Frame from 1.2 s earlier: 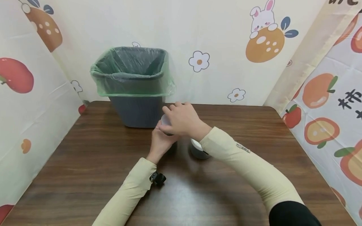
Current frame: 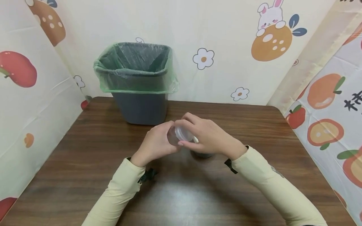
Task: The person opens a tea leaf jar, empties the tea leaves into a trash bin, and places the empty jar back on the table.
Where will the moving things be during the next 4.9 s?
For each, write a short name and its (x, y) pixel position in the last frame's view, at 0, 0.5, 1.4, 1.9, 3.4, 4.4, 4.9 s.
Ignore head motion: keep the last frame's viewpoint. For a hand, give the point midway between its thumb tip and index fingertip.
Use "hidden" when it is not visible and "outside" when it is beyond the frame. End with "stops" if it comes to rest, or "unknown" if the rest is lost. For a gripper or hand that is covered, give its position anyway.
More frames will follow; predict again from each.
tall clear tea jar: (167, 139) (164, 142) (164, 147) (165, 147) (168, 152) stops
clear round jar lid: (183, 132) (190, 135) (191, 143) (192, 143) (197, 149) stops
left hand: (178, 139) (181, 143) (181, 150) (181, 150) (183, 154) stops
right hand: (176, 135) (187, 135) (189, 137) (188, 143) (193, 150) (195, 153) (193, 150)

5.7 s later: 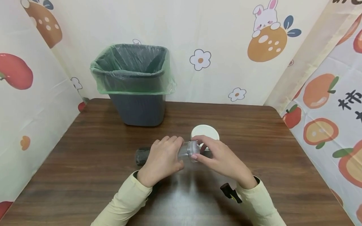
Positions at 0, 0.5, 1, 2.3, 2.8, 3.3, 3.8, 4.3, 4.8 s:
tall clear tea jar: (166, 154) (166, 155) (166, 154) (160, 148) (154, 146) (153, 146) (151, 146) (136, 135) (105, 88)
clear round jar lid: (194, 151) (194, 153) (194, 151) (222, 135) (237, 135) (233, 145) (232, 147) (234, 150) (234, 150)
left hand: (180, 156) (179, 156) (179, 156) (172, 148) (169, 147) (163, 144) (162, 143) (147, 133) (120, 88)
right hand: (191, 149) (191, 155) (190, 152) (218, 134) (234, 132) (232, 143) (230, 147) (234, 131) (218, 89)

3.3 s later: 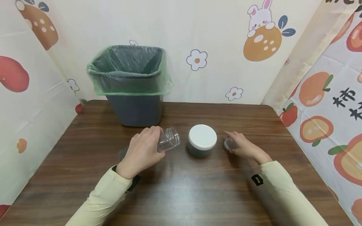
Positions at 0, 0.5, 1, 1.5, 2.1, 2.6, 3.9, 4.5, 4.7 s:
tall clear tea jar: (150, 146) (148, 146) (133, 135) (101, 89) (88, 53) (85, 49) (94, 52) (97, 52) (99, 51)
left hand: (160, 144) (159, 144) (144, 133) (116, 89) (103, 51) (103, 48) (108, 49) (110, 48) (112, 49)
right hand: (229, 142) (227, 147) (231, 130) (214, 89) (182, 50) (164, 52) (158, 60) stops

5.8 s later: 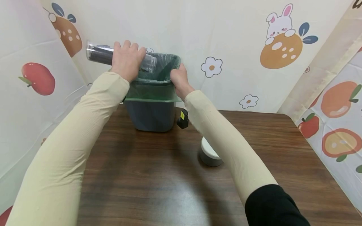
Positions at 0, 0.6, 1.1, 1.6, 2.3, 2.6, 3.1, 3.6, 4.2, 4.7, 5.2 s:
tall clear tea jar: (122, 58) (121, 57) (121, 57) (121, 58) (123, 57) (123, 56) (126, 61) (128, 59) (127, 50) (127, 51) (130, 51)
left hand: (135, 58) (135, 58) (135, 58) (135, 59) (137, 58) (137, 58) (140, 59) (143, 63) (142, 57) (141, 54) (144, 52)

